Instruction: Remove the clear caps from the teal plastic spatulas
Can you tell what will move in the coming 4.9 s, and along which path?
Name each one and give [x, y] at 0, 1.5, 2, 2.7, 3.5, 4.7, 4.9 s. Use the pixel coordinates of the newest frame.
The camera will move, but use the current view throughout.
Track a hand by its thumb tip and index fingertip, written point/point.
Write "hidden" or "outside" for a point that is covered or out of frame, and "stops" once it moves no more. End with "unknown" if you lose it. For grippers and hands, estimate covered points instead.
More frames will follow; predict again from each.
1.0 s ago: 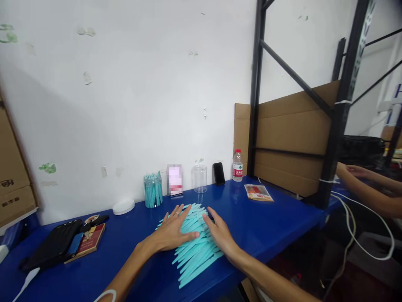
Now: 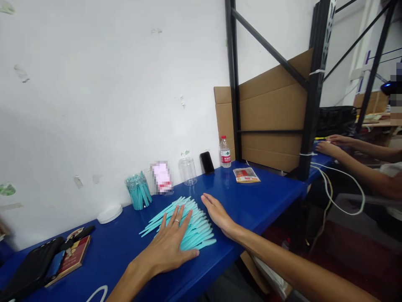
right hand: [203, 196]/[203, 193] [188, 194]/[187, 194] [168, 190]/[169, 203] [177, 186]/[175, 194] [169, 198]/[166, 201] [170, 194]/[169, 204] [175, 185]/[172, 194]

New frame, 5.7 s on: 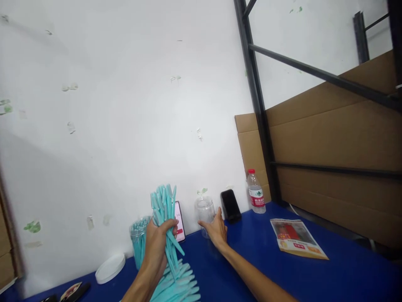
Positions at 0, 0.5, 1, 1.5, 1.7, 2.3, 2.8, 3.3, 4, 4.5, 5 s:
pile of teal plastic spatulas: [177, 285] [177, 285] [177, 285] [177, 285] [177, 285] [177, 285] [166, 294] outside outside outside outside
clear plastic jar: [205, 216] [201, 243] [210, 234] [224, 238] [224, 238] [224, 238] [214, 228] [211, 226] stops
large bunch of teal spatulas: [166, 222] [172, 194] [197, 205] [215, 207] [216, 211] [222, 234] [214, 228] [211, 225] stops
left hand: [177, 219]/[171, 223] [180, 187]/[172, 188] [204, 204]/[199, 201] [218, 208]/[214, 198] [222, 210]/[215, 196] [210, 217]/[203, 202] outside/[164, 265] outside/[177, 279] outside outside outside
right hand: [201, 220]/[217, 207] [193, 255]/[202, 232] [200, 240]/[209, 218] [203, 196]/[212, 176] [209, 193]/[213, 181] [223, 189]/[220, 191] [217, 241]/[221, 227] [187, 296]/[191, 263] outside outside outside/[199, 291]

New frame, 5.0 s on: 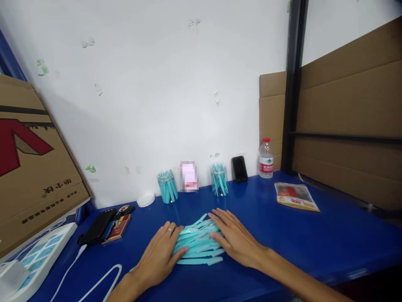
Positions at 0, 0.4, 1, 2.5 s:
small bunch of teal spatulas: hidden hidden [154, 215] [170, 225]
left hand: [188, 249]/[187, 229] [180, 242]/[174, 239] [161, 213]/[160, 218] [184, 219]/[181, 225]
right hand: [212, 234]/[208, 214] [212, 241]/[205, 220] [188, 191]/[188, 179] [168, 196]/[182, 208]

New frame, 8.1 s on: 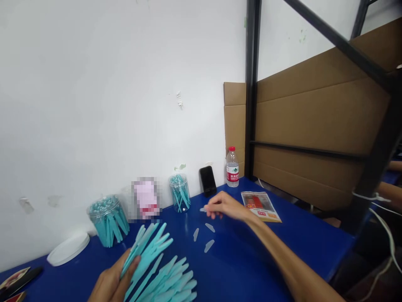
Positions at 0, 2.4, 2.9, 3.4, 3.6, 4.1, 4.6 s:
pile of teal plastic spatulas: [168, 284] [168, 284] [168, 284] [168, 284] [168, 284] [168, 284] outside
small bunch of teal spatulas: [142, 250] [127, 250] [127, 250] [127, 250] [127, 250] hidden hidden
small bunch of teal spatulas: hidden [173, 275] [172, 276] [140, 252] [130, 245] [144, 244] [142, 249]
right hand: [201, 210]/[203, 219] [167, 250]/[180, 263] [167, 250]/[185, 267] [193, 219]/[200, 226] [197, 224]/[200, 224] [206, 208]/[201, 210] [170, 278]/[170, 261]

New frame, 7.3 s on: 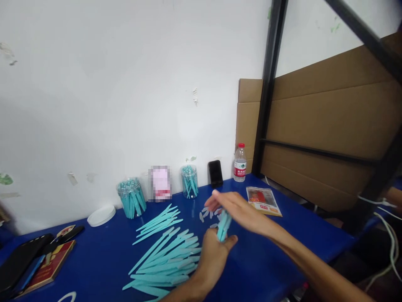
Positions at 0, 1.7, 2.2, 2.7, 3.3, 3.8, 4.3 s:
small bunch of teal spatulas: [222, 230] [175, 227] [179, 225] [154, 215] [161, 213] [162, 216] [162, 216]
small bunch of teal spatulas: hidden hidden hidden hidden hidden [180, 221] [174, 240]
right hand: [210, 199]/[208, 215] [182, 207]/[190, 219] [183, 206]/[190, 222] [207, 197]/[213, 206] [210, 204]/[211, 207] [193, 197]/[190, 202] [211, 180]/[218, 198]

